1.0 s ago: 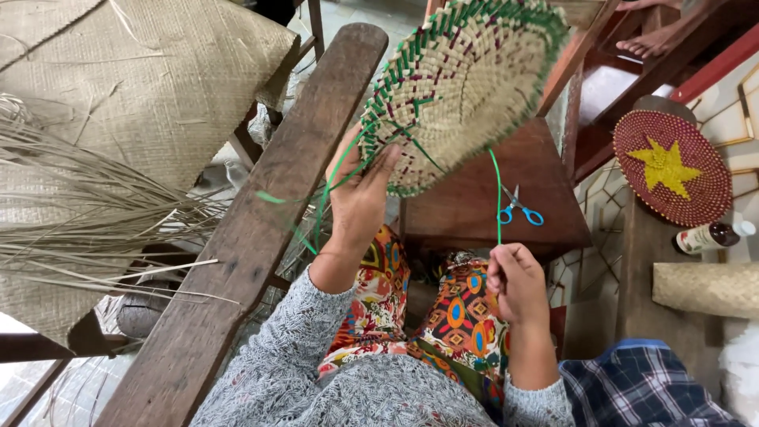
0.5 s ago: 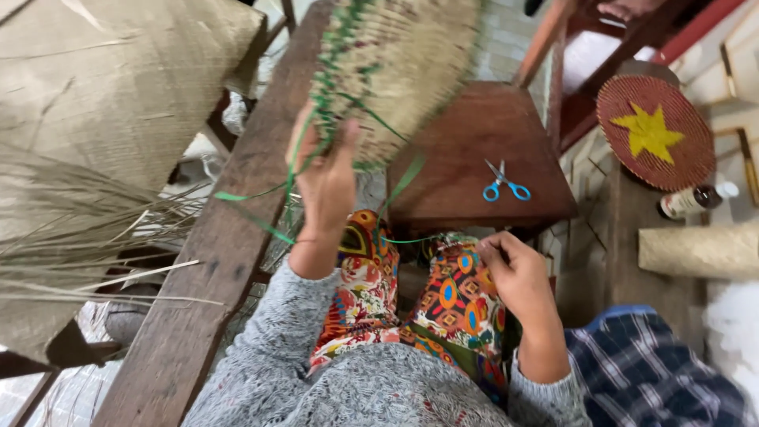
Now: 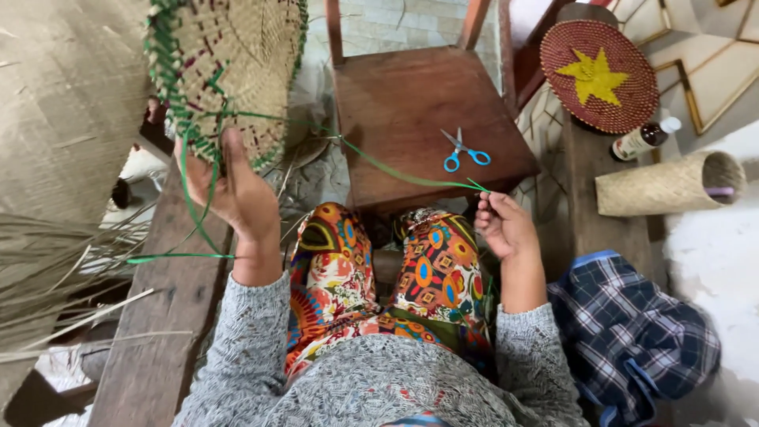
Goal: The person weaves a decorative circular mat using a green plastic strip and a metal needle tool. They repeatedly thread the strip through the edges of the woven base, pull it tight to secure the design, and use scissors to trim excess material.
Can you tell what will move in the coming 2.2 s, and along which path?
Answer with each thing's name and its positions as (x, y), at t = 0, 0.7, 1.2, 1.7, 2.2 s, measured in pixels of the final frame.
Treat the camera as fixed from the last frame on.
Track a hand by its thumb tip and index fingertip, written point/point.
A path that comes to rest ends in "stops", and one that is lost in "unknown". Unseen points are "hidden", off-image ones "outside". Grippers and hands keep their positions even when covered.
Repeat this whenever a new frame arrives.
round woven straw mat with green rim: (231, 65) (430, 111) (456, 132) (458, 147) (463, 152)
long green plastic strip: (385, 170) (485, 217) (593, 235) (607, 215) (611, 213)
left hand: (233, 137)/(196, 122) (384, 163)/(369, 141) (400, 179)/(395, 156) (406, 176)/(407, 154) (412, 178)/(412, 157)
right hand: (489, 196)/(484, 193) (557, 130)/(564, 127) (495, 124)/(495, 125) (503, 122)/(502, 125) (509, 124)/(508, 127)

